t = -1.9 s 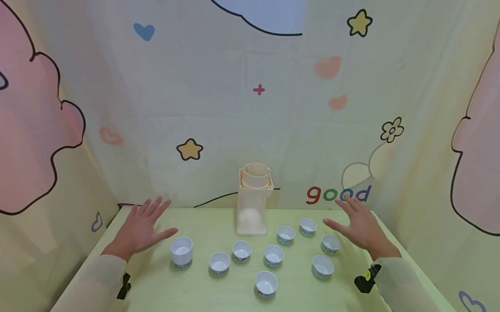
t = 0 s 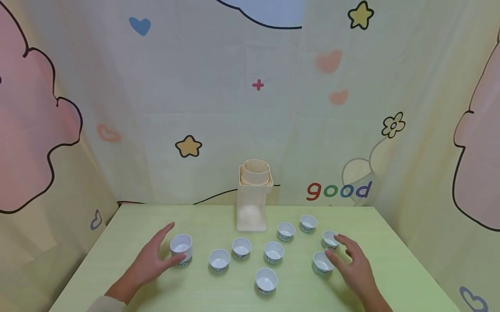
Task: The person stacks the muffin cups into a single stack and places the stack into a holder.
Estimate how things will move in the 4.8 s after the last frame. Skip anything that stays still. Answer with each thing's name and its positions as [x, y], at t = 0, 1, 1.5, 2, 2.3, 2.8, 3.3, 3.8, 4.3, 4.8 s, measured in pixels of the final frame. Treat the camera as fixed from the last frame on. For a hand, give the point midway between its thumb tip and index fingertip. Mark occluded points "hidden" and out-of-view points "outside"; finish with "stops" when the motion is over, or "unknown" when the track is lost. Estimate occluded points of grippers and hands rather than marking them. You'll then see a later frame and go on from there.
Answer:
white muffin cup with blue pattern: [322, 263] [322, 263] [322, 263] [323, 263] [323, 262] [323, 262] [320, 261] [312, 258] [304, 258] [292, 256]
right hand: [327, 236] [321, 249] [320, 250] [319, 252] [318, 252] [318, 252] [315, 250] [308, 247] [301, 247] [290, 246]

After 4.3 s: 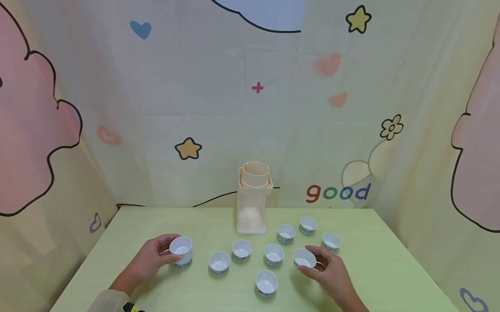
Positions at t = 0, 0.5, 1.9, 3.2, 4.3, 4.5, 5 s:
white muffin cup with blue pattern: [304, 260] [292, 258] [244, 253] [208, 243] [186, 238] stops
right hand: [301, 249] [290, 248] [246, 245] [213, 235] [192, 230] stops

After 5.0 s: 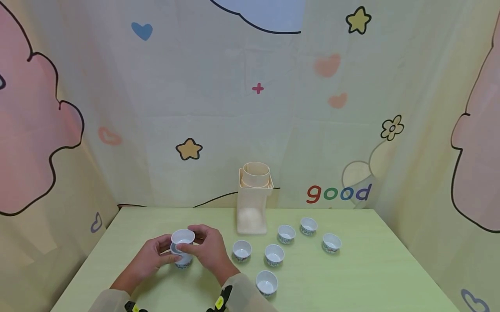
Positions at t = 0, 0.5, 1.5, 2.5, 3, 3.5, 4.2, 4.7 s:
right hand: [189, 231] [189, 234] [189, 239] [206, 232] [232, 228] [268, 229] [317, 226] [335, 226]

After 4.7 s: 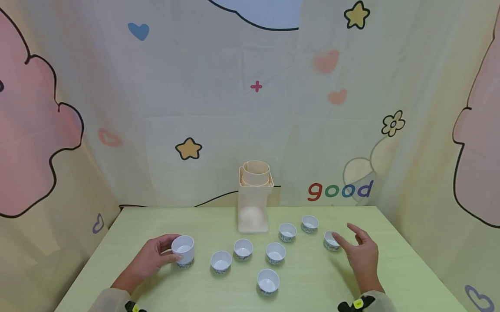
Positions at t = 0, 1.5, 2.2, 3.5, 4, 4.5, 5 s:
white muffin cup with blue pattern: [331, 241] [332, 241] [331, 240] [312, 235] [300, 233] [284, 235] [259, 238]
right hand: [336, 223] [329, 232] [327, 231] [308, 225] [297, 224] [283, 226] [261, 231]

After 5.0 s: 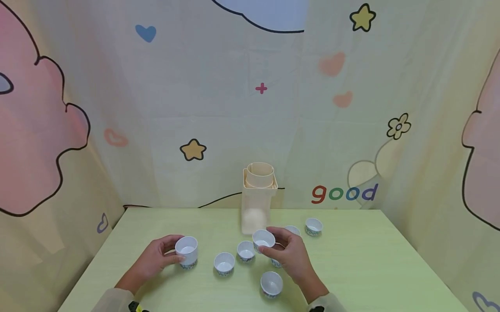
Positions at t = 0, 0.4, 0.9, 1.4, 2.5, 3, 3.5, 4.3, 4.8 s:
white muffin cup with blue pattern: [263, 240] [246, 242] [225, 241] [207, 240] [186, 238] [186, 243] stops
right hand: [264, 233] [247, 234] [229, 233] [213, 231] [193, 230] [193, 235] [193, 239] [204, 234] [239, 219]

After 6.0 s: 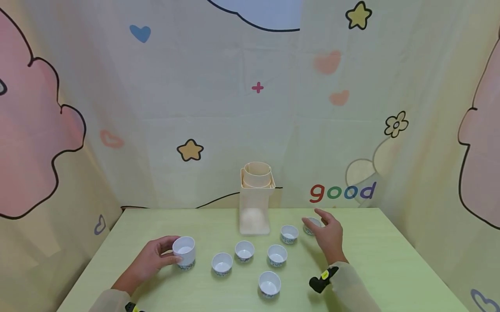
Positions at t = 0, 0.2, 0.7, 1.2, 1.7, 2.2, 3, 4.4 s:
white muffin cup with blue pattern: [312, 225] [312, 225] [312, 226] [311, 225] [312, 226] [312, 223] [304, 223] [262, 234]
right hand: [308, 210] [309, 213] [309, 217] [309, 218] [310, 219] [310, 216] [301, 215] [263, 226]

